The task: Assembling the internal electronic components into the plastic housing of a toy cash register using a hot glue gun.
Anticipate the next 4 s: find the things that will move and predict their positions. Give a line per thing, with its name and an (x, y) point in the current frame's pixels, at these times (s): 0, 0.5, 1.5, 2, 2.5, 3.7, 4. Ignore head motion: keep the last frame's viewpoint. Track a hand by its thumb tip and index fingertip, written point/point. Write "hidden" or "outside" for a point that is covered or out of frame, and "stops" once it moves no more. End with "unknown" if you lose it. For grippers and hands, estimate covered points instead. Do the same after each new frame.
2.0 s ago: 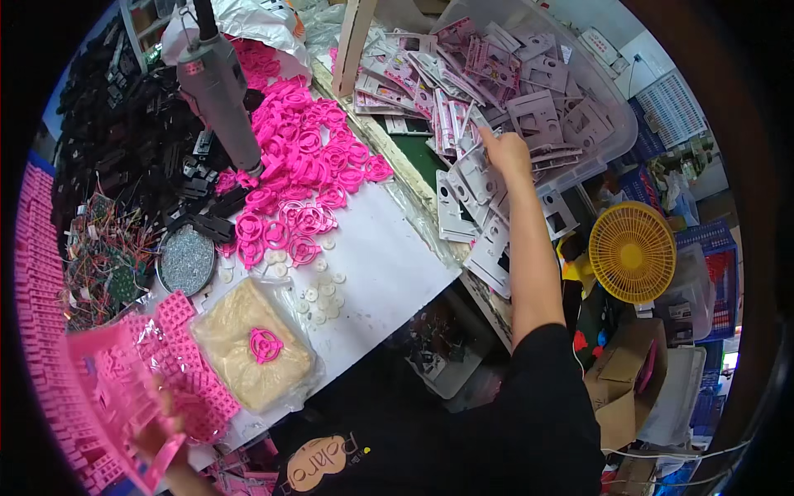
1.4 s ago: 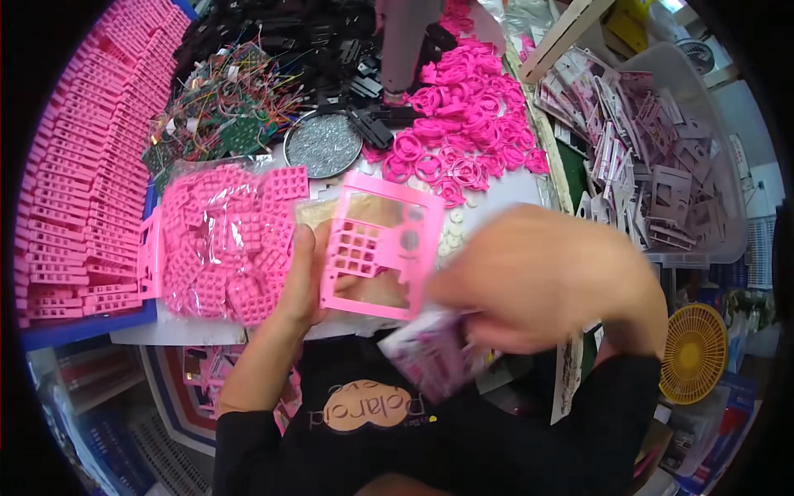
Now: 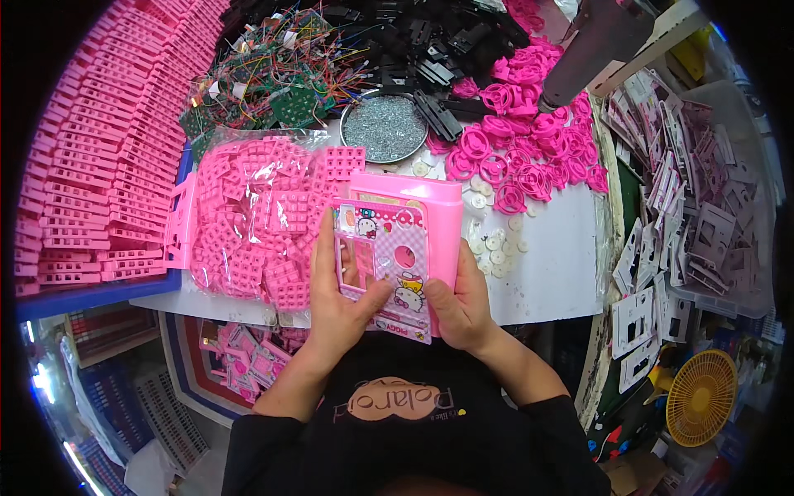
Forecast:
pink plastic housing panel: (407, 248) (397, 246) (391, 248) (393, 244) (385, 249) (403, 254) (409, 244)
printed cartoon faceplate card: (382, 268) (381, 268) (369, 271) (376, 261) (377, 267) (401, 251) (409, 238)
left hand: (388, 282)/(327, 214) (395, 287)/(321, 221) (378, 290)/(315, 227) (315, 228)/(330, 219) (322, 208)/(334, 213) (350, 315)/(374, 291) (404, 312)/(418, 274)
right hand: (426, 283)/(425, 229) (408, 300)/(421, 229) (391, 297)/(410, 240) (404, 300)/(410, 229) (409, 327)/(408, 278) (439, 254)/(424, 214) (450, 250)/(438, 206)

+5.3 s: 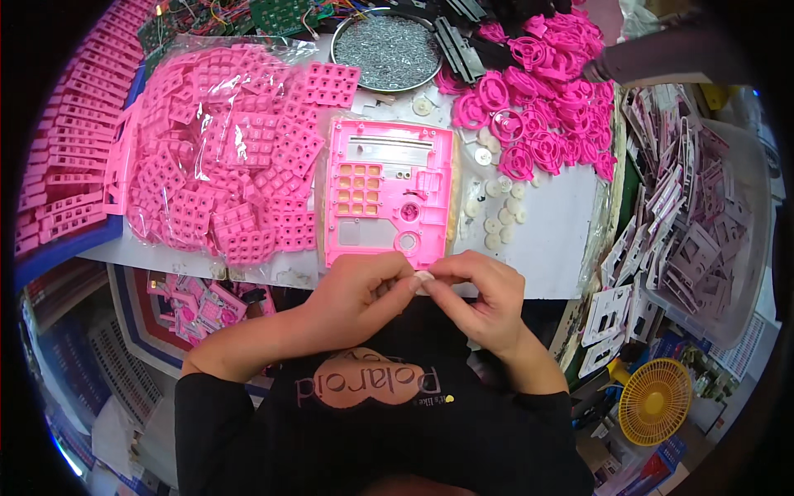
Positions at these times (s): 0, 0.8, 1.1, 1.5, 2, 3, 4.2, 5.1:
small white plastic disc: (423, 281) (415, 245) (412, 232) (408, 213) (408, 213) (408, 213) (408, 213) hidden
gray electric screwdriver: (670, 56) (670, 56) (670, 56) (670, 56) (634, 55) (584, 239) (678, 107) (692, 62)
pink button keypad: (330, 84) (330, 84) (330, 84) (330, 84) (330, 84) (330, 84) (330, 83) (372, 234)
left hand: (414, 288)/(408, 293) (384, 253)/(393, 212) (374, 217)/(379, 180) (378, 55)/(381, 52) (386, 54)/(372, 55) (403, 257)/(405, 217) (291, 80)/(285, 66) (309, 285)/(307, 250)
right hand: (427, 289)/(434, 276) (422, 209)/(427, 195) (416, 206)/(422, 187) (581, 146)/(607, 130) (602, 57)/outside (496, 249)/(504, 197) (592, 107)/(638, 68) (375, 237)/(369, 215)

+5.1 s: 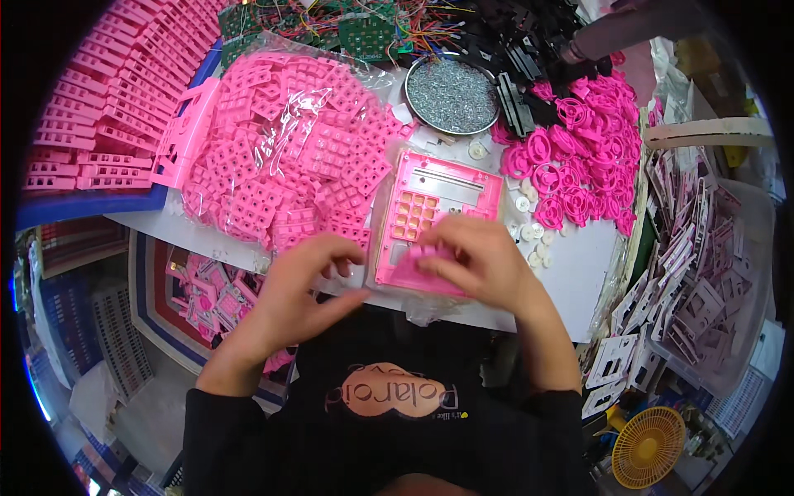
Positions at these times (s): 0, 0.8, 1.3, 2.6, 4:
pink button keypad: (419, 258) hidden hidden (419, 213) (419, 213)
green and brown wired circuit board: (368, 36) (368, 36) (388, 32) (391, 218) (375, 227)
left hand: (356, 293)/(363, 261) (322, 16)/(311, 12) (369, 30)/(359, 32) (376, 219)/(395, 196) (360, 241)/(380, 214)
right hand: (425, 261)/(423, 240) (402, 300)/(398, 231) (401, 296)/(398, 230) (461, 257)/(450, 242) (449, 312)/(438, 314)

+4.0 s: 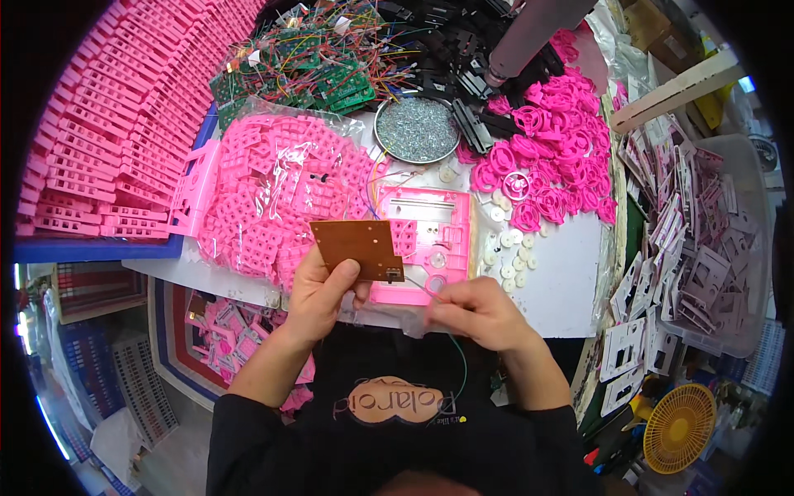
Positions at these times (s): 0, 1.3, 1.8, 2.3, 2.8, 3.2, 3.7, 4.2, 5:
gray electric screwdriver: (536, 31) (536, 31) (536, 31) (536, 31) (536, 31) (536, 31) (536, 31) (527, 238) (520, 237)
green and brown wired circuit board: (359, 250) (406, 284) (397, 239) (399, 237) (401, 233) stops
left hand: (348, 264)/(363, 240) (392, 331)/(399, 295) (381, 346)/(384, 296) (397, 314)/(397, 266) (392, 307)/(405, 256) (408, 128)/(406, 123) (416, 167)/(405, 165) (423, 281)/(426, 273) (414, 286)/(412, 275)
right hand: (436, 318)/(428, 323) (417, 277)/(418, 269) (406, 232)/(409, 217) (424, 217)/(421, 176) (401, 298)/(404, 246) (397, 299)/(402, 246) (583, 117)/(610, 76) (522, 277)/(515, 221) (504, 281)/(506, 230)

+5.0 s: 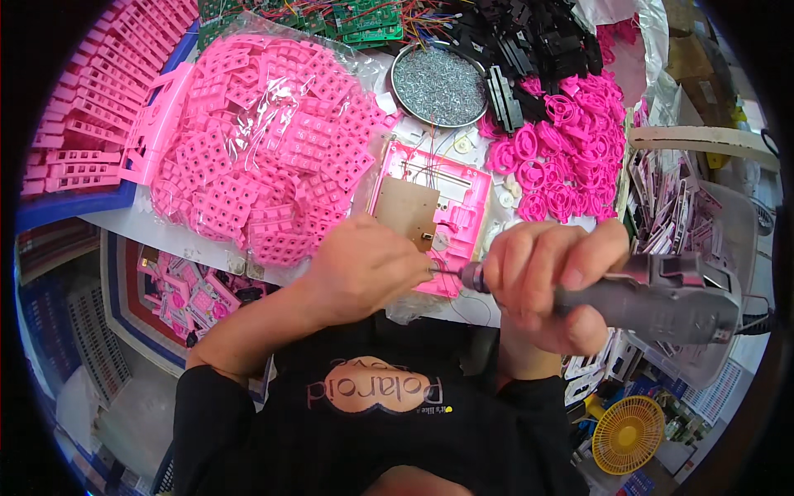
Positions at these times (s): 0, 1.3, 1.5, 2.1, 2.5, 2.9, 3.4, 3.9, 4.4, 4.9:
gray electric screwdriver: (614, 295) (597, 268) (601, 259) (655, 260) (658, 258) (619, 267) (549, 263) (577, 286) (555, 212) (516, 180)
left hand: (412, 271)/(415, 260) (414, 245)/(418, 238) (424, 237)/(426, 226) (399, 297)/(429, 230) (418, 158)/(418, 130) (434, 79)/(425, 76) (419, 173)/(407, 165) (406, 258)/(407, 246) (403, 257)/(405, 231) (398, 257)/(403, 235)
right hand: (575, 331)/(581, 265) (537, 296)/(547, 238) (543, 281)/(547, 229) (618, 260)/(621, 222) (612, 257)/(612, 217) (543, 262)/(547, 224) (443, 254)/(469, 232) (493, 293)/(502, 245) (471, 198)/(483, 174) (410, 191)/(435, 168)

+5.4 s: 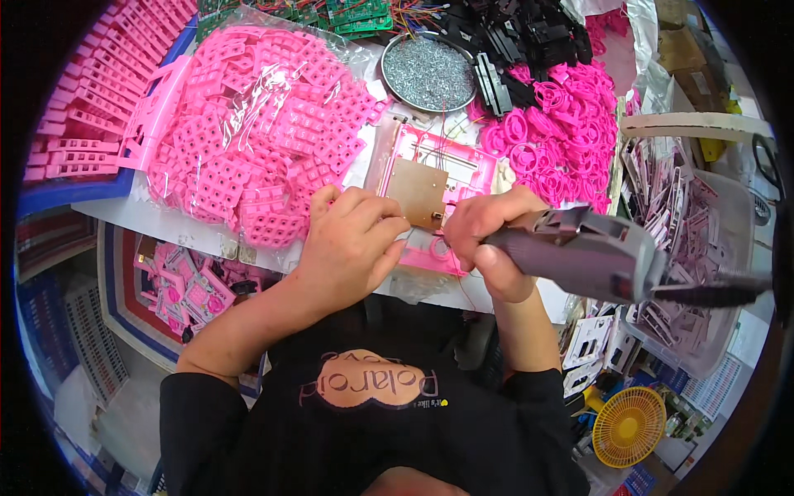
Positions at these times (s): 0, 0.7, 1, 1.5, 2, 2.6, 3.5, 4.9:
gray electric screwdriver: (564, 250) (603, 307) (618, 329) (596, 333) (648, 218) (647, 193) (644, 156) hidden
left hand: (392, 244)/(403, 224) (431, 265)/(431, 257) (416, 267)/(426, 259) (425, 289)/(432, 278) (393, 252)/(396, 239) (397, 232)/(397, 208) (396, 236)/(397, 229) (400, 237)/(398, 233)
right hand: (461, 249)/(477, 222) (549, 334)/(557, 283) (592, 372)/(602, 325) (561, 381)/(568, 335) (595, 212)/(629, 179) (413, 230)/(414, 218) (420, 229)/(424, 225) (419, 238)/(425, 224)

